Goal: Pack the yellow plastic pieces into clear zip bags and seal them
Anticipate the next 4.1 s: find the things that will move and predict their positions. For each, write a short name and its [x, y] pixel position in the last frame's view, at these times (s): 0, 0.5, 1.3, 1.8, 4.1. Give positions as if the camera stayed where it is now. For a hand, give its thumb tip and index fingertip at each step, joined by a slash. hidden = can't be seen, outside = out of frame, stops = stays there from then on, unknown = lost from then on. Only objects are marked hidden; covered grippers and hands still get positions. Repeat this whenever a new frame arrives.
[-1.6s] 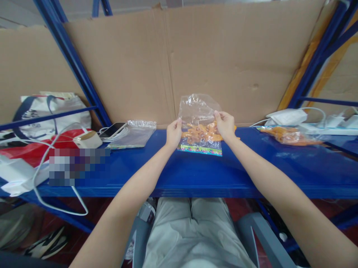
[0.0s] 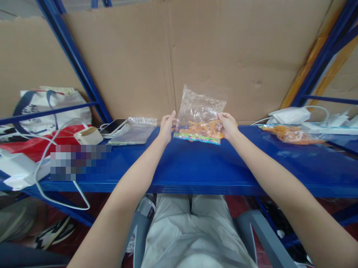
clear zip bag with colorful header: [200, 116] [200, 104] [211, 99] [207, 96] [133, 127]
left hand: [174, 109]/[174, 114] [191, 121]/[190, 127] [190, 127]/[199, 113] [181, 121]/[195, 114] [152, 138]/[146, 131]
right hand: [216, 114]/[220, 115] [209, 117]/[212, 119] [225, 102]/[223, 112] [221, 105]/[222, 110] [200, 135]/[196, 133]

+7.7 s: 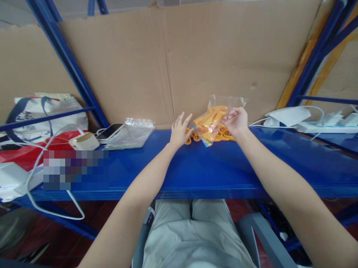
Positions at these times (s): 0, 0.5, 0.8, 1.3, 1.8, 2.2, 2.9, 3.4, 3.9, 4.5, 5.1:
second clear zip bag with colorful header: [217, 120] [214, 126] [213, 128] [202, 124] [198, 123] [198, 123] [202, 124] [200, 122] [201, 119] [201, 116] [203, 116]
left hand: [193, 129]/[191, 115] [192, 129]/[191, 124] [201, 138]/[198, 137] [195, 123]/[192, 127] [189, 121]/[187, 126] [190, 125]/[185, 117] [199, 129]/[194, 117] [187, 119]/[188, 122] [192, 122]/[192, 124] [194, 123]/[189, 118] [193, 120]/[189, 123]
right hand: [231, 106]/[233, 112] [228, 111]/[234, 120] [229, 112]/[235, 119] [222, 112]/[220, 115] [201, 133]/[197, 129] [211, 123]/[205, 126] [215, 118]/[210, 118] [211, 122]/[212, 124] [212, 114]/[214, 118] [214, 110]/[218, 117] [207, 116]/[210, 118]

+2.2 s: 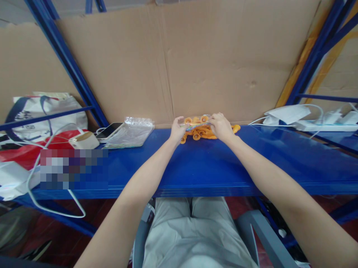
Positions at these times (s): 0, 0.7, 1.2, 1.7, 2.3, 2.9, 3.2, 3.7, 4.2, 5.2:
second clear zip bag with colorful header: [197, 122] [201, 122] [199, 120] [200, 118] [201, 115] [202, 115] [202, 114] [201, 111] [204, 112] [203, 109]
left hand: [189, 124]/[184, 116] [198, 128]/[194, 116] [187, 118]/[187, 121] [191, 121]/[191, 122] [193, 122]/[189, 117] [192, 118]/[188, 122] [193, 121]/[191, 123] [193, 119]/[191, 119] [192, 114]/[189, 119] [179, 104]/[179, 107]
right hand: [210, 122]/[204, 124] [214, 117]/[209, 117] [210, 120]/[211, 122] [211, 113]/[213, 117] [213, 108]/[217, 116] [206, 115]/[209, 117] [207, 113]/[212, 118] [213, 109]/[210, 112] [209, 111]/[211, 114] [222, 100]/[216, 101]

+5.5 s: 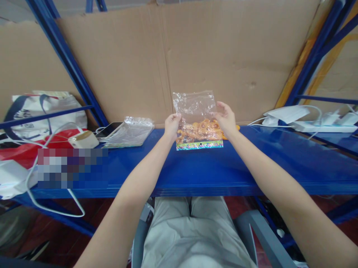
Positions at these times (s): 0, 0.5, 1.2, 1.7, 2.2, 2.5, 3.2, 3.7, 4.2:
second clear zip bag with colorful header: [197, 121] [197, 123] [197, 128] [198, 131] [200, 137] [200, 139] [209, 128] [210, 125] [202, 114]
left hand: [182, 112]/[180, 117] [181, 111]/[181, 120] [179, 108]/[179, 119] [176, 111]/[178, 118] [181, 113]/[182, 116] [177, 116]/[180, 119] [198, 124]/[192, 131] [192, 123]/[190, 128] [181, 118]/[183, 123]
right hand: [210, 111]/[213, 103] [212, 113]/[215, 118] [211, 109]/[216, 117] [210, 111]/[213, 114] [213, 109]/[214, 114] [215, 112]/[214, 116] [231, 107]/[227, 110] [231, 106]/[228, 115] [216, 110]/[216, 116]

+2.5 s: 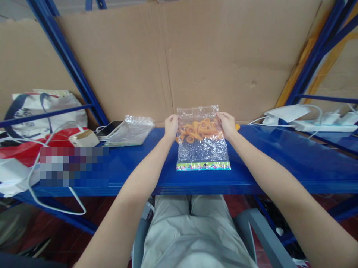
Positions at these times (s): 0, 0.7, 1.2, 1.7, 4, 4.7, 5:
second clear zip bag with colorful header: [201, 138] [210, 127] [211, 124] [203, 113] hidden [132, 129] [130, 131]
left hand: [177, 115]/[180, 118] [198, 123]/[193, 130] [193, 122]/[191, 127] [181, 117]/[184, 122] unknown
right hand: [215, 111]/[214, 115] [231, 106]/[227, 109] [232, 105]/[228, 114] [217, 109]/[216, 116] [208, 129]/[203, 122] stops

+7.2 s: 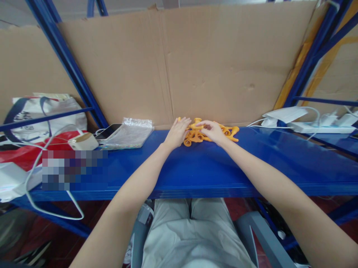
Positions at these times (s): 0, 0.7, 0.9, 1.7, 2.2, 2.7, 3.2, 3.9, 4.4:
yellow plastic horn-shaped piece: [181, 121] [180, 123] [180, 123] hidden hidden hidden [163, 120] [166, 133] [162, 131]
left hand: [186, 130]/[192, 122] [189, 129]/[191, 129] [191, 130]/[191, 131] [190, 132]/[192, 133] [191, 132]/[191, 134] [189, 130]/[187, 132] [171, 128]/[177, 129] [163, 137]/[168, 137] [161, 142]/[164, 139]
right hand: [200, 130]/[194, 126] [198, 131]/[195, 125] [198, 131]/[196, 126] [198, 132]/[196, 129] [197, 132]/[194, 130] [200, 131]/[197, 126] [204, 132]/[201, 128] [202, 134]/[200, 130] [202, 134]/[199, 131]

